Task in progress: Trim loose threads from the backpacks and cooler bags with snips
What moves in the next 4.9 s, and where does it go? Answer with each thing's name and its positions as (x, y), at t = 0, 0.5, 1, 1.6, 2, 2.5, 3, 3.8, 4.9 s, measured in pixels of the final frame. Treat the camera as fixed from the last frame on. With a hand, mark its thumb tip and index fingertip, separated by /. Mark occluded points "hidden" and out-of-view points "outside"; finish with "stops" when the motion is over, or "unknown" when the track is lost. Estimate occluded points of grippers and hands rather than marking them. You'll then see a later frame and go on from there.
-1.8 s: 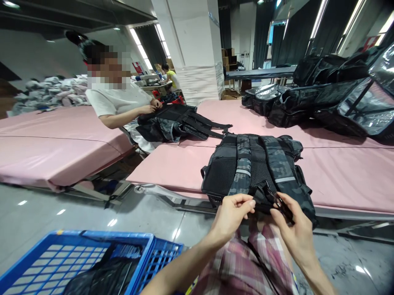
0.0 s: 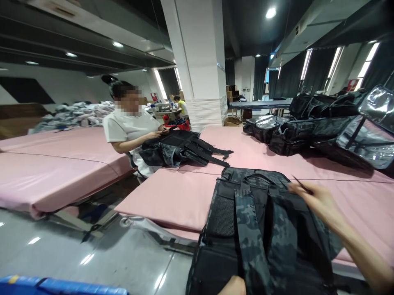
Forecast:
black camouflage cooler backpack: (263, 240) (263, 229) (267, 231) (266, 235) (265, 236) (267, 237) (261, 239) (266, 244) (266, 245)
small black thread snips: (303, 186) (263, 166) (260, 198) (265, 201) (253, 213) (256, 198) (266, 197) (283, 197) (277, 192)
right hand: (293, 188)/(290, 190) (259, 174)/(264, 177) (266, 197)/(261, 197) (263, 201)/(260, 203) (265, 205)/(256, 204) (257, 194)/(256, 192) (274, 187)/(273, 188) (284, 195)/(283, 199) (281, 194)/(281, 191)

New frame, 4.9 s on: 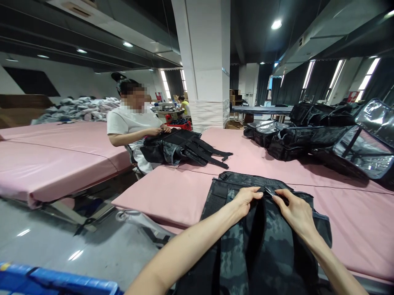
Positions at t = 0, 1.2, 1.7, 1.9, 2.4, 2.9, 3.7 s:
black camouflage cooler backpack: (259, 246) (259, 241) (253, 244) (250, 249) (243, 247) (245, 237) (253, 242)
small black thread snips: (273, 194) (277, 192) (325, 204) (325, 212) (326, 231) (328, 228) (323, 244)
left hand: (265, 198)/(266, 191) (267, 200)/(268, 192) (224, 182)/(223, 184) (206, 176)/(208, 186) (208, 193)/(213, 202) (215, 198)/(211, 195) (292, 226)/(289, 227)
right hand: (276, 196)/(276, 194) (279, 193)/(280, 193) (326, 209)/(326, 209) unknown

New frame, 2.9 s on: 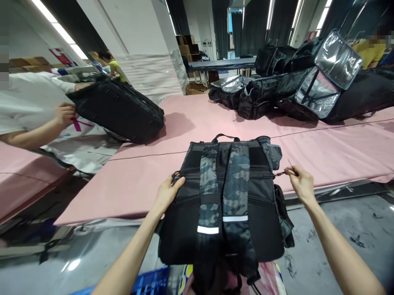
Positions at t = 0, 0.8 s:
small black thread snips: (291, 171) (287, 186)
left hand: (183, 179)/(180, 177) (263, 180)/(261, 182)
right hand: (284, 172)/(283, 174) (285, 188)/(283, 182)

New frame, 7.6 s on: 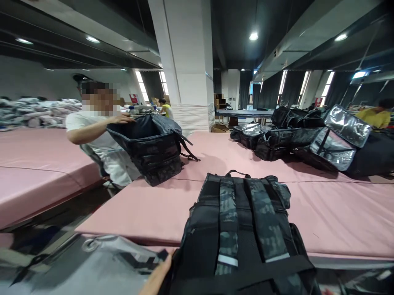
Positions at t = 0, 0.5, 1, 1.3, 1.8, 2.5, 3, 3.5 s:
black camouflage cooler backpack: (240, 238) (248, 220) (260, 196) (255, 198) (263, 194) stops
small black thread snips: hidden (326, 221) (308, 187) (313, 191) (365, 217) (349, 207) (346, 206) (343, 205)

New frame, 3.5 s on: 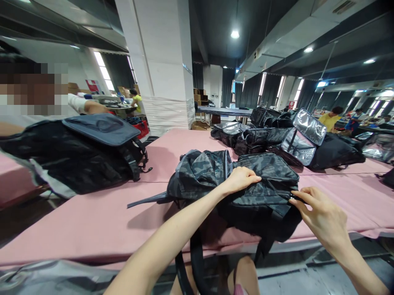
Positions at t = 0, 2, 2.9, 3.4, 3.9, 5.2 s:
black camouflage cooler backpack: (234, 193) (235, 226) (208, 237) (212, 235) (211, 233) (216, 230)
small black thread snips: (298, 197) (221, 280) (229, 247) (213, 225) (217, 222) (231, 254)
right hand: (295, 199)/(295, 193) (230, 258)/(215, 252) (216, 249)/(214, 256) (217, 226)/(222, 220) (217, 221)/(224, 221) (237, 254)/(234, 241)

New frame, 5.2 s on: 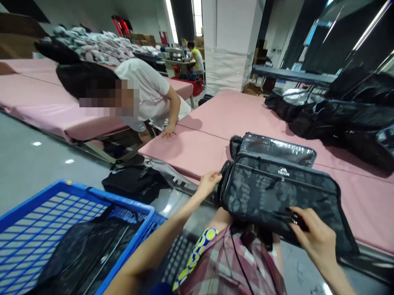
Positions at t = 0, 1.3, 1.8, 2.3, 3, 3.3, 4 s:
black camouflage cooler backpack: (280, 193) (293, 201) (288, 193) (285, 195) (312, 177) (262, 185) (261, 197)
small black thread snips: (294, 216) (290, 195) (264, 169) (393, 252) (349, 246) (340, 258) (318, 287)
left hand: (224, 177)/(224, 175) (258, 165)/(257, 167) (251, 159)/(251, 159) (267, 160)/(265, 162) (300, 233)/(279, 219) (245, 258)/(240, 254) (222, 259)/(227, 249)
right hand: (300, 219)/(300, 209) (288, 199)/(289, 199) (269, 162)/(265, 167) (374, 243)/(368, 238) (344, 240)/(336, 239) unknown

